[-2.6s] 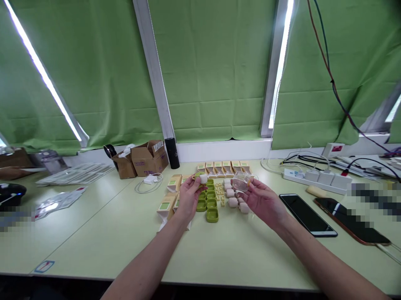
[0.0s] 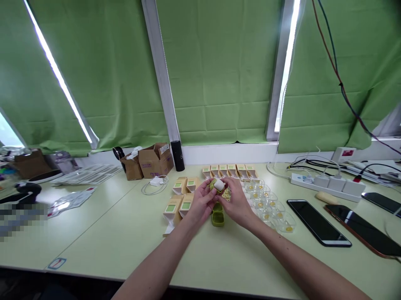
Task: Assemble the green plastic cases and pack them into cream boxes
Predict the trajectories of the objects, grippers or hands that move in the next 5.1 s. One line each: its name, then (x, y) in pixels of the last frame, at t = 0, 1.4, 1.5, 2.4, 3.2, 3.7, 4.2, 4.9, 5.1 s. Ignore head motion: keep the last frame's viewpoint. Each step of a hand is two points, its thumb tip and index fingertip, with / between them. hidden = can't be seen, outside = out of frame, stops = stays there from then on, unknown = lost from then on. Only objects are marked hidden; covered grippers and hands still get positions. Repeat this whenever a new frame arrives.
green plastic case base: (219, 190) (224, 186) (224, 186) (216, 192) (217, 194) (219, 193) (219, 192) (215, 182) (215, 182)
small white roller: (219, 184) hidden hidden (224, 192) (222, 193) (227, 190) (229, 190) (242, 179) (242, 180)
left hand: (218, 191)/(213, 180) (209, 184)/(213, 184) (208, 184)/(211, 183) (221, 194)/(222, 185) (218, 195)/(223, 187) (226, 199)/(226, 184) (223, 196)/(223, 185) (214, 187)/(210, 176) (214, 186)/(210, 176)
right hand: (218, 195)/(218, 183) (231, 188)/(223, 185) (230, 188)/(224, 185) (227, 197)/(220, 185) (226, 198)/(217, 187) (230, 196)/(224, 184) (229, 193)/(226, 187) (245, 179)/(240, 177) (242, 184)/(242, 176)

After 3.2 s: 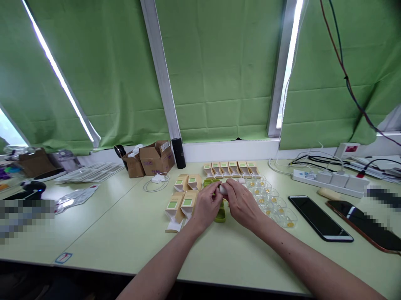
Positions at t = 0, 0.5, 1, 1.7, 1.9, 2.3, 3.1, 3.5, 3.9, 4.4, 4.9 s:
green plastic case base: (219, 191) (220, 189) (220, 188) (216, 179) (216, 179) (216, 178) (216, 178) (216, 179) (216, 179) (217, 180) (219, 183)
small white roller: (223, 189) (229, 187) (230, 187) (243, 175) (244, 177) (242, 180) (241, 205) (241, 207) stops
left hand: (219, 191)/(224, 183) (227, 196)/(227, 180) (225, 193)/(225, 182) (215, 183)/(211, 173) (215, 183)/(211, 173) (215, 183)/(211, 173) (215, 183)/(211, 173) (216, 183)/(212, 173) (216, 183)/(212, 173) (217, 186)/(213, 174) (221, 190)/(215, 177)
right hand: (227, 195)/(219, 184) (231, 192)/(225, 180) (231, 189)/(228, 183) (246, 175)/(242, 174) (244, 180)/(244, 172) (237, 187)/(236, 174) (249, 212)/(241, 207) (249, 212)/(242, 207) (251, 212)/(241, 206) (252, 209)/(244, 199) (241, 197)/(236, 184)

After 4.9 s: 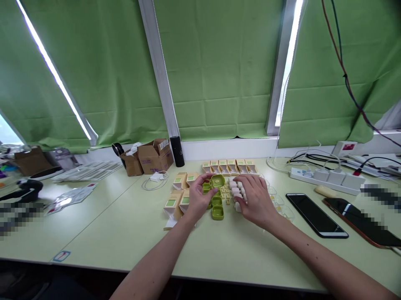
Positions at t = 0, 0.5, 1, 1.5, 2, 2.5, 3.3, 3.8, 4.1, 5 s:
green plastic case base: (217, 181) (219, 180) (225, 184) (226, 186) (226, 186) (225, 187) (225, 189) (218, 189) (221, 188) (220, 192)
left hand: (219, 188)/(213, 175) (216, 184)/(218, 184) (220, 185)/(217, 178) (219, 188)/(221, 184) (219, 188)/(220, 185) (218, 187)/(219, 188) (220, 189)/(220, 191) (224, 192)/(223, 178) (223, 195)/(222, 178) (222, 196)/(226, 185)
right hand: (239, 196)/(234, 182) (220, 189)/(223, 175) (225, 191)/(227, 180) (225, 193)/(225, 182) (226, 193)/(224, 182) (224, 194)/(223, 182) (225, 195)/(220, 184) (232, 195)/(215, 181) (234, 189)/(227, 175) (231, 191)/(225, 192)

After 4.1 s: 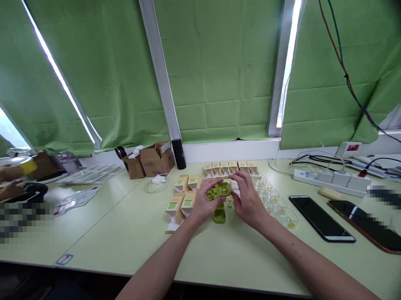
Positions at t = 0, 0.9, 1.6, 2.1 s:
left hand: (224, 197)/(224, 181) (224, 198)/(228, 188) (224, 196)/(226, 185) (223, 196)/(225, 185)
right hand: (236, 192)/(228, 177) (233, 193)/(227, 194) stops

